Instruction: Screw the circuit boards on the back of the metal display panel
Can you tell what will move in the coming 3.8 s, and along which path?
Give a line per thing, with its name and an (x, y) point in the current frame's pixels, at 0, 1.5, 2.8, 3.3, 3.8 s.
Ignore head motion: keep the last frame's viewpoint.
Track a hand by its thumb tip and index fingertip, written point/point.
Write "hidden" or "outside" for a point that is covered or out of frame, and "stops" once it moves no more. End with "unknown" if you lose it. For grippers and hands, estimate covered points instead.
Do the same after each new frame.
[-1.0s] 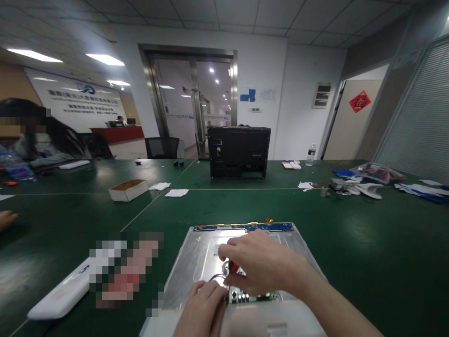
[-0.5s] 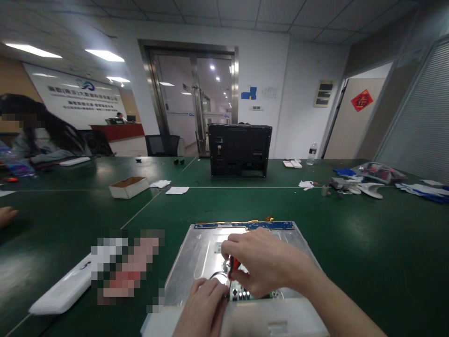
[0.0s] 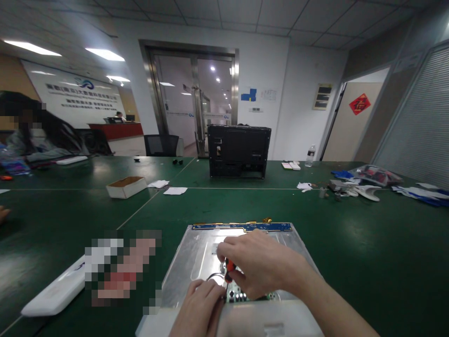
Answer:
right hand: (231, 279)/(226, 268) (219, 285)/(224, 264) (223, 272)/(226, 263) (226, 274)/(227, 267) (233, 283)/(225, 271)

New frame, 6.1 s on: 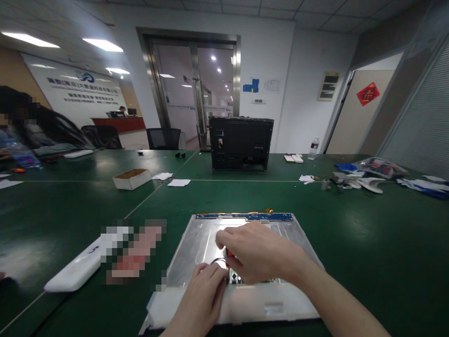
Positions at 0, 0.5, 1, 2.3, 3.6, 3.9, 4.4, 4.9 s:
right hand: (231, 260)/(224, 251) (231, 261)/(223, 251) (230, 262)/(225, 252) (214, 253)/(223, 249) (230, 263)/(214, 248) (217, 261)/(227, 247) (233, 259)/(220, 250) (227, 255)/(230, 252)

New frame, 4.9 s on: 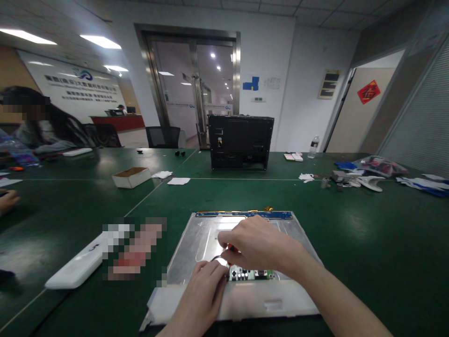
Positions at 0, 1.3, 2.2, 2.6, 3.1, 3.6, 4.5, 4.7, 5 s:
right hand: (227, 253)/(230, 250) (218, 258)/(229, 249) (229, 251)/(224, 243) (218, 261)/(225, 245) (230, 260)/(215, 249) (225, 255)/(225, 248) (221, 261)/(230, 254) (231, 261)/(224, 253) (221, 254)/(229, 249)

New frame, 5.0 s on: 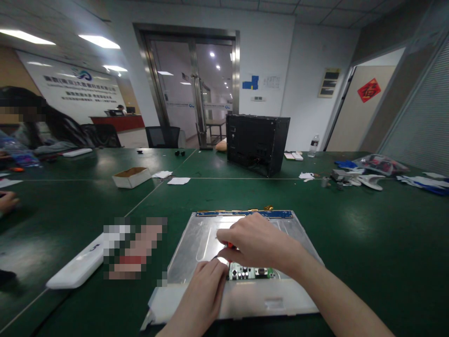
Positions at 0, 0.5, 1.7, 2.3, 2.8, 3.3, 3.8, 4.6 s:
right hand: (222, 254)/(230, 248) (222, 258)/(228, 246) (225, 256)/(221, 241) (224, 251)/(222, 239) (227, 249)/(221, 239) (218, 255)/(231, 245) (219, 260)/(228, 247) (232, 256)/(219, 247)

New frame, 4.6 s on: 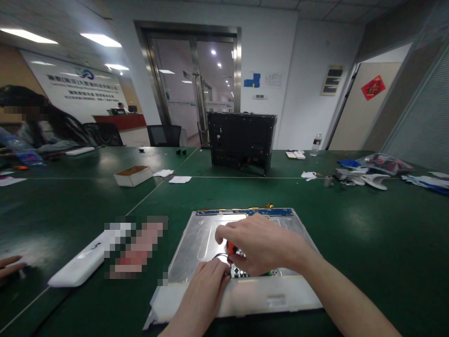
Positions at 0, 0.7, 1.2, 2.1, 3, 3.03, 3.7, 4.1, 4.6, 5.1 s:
right hand: (234, 256)/(220, 247) (227, 254)/(231, 251) (224, 254)/(228, 244) (227, 260)/(229, 252) (230, 252)/(231, 249) (230, 252)/(231, 249) (228, 255)/(230, 249) (231, 250)/(229, 247) (231, 252)/(226, 249) (229, 256)/(220, 251)

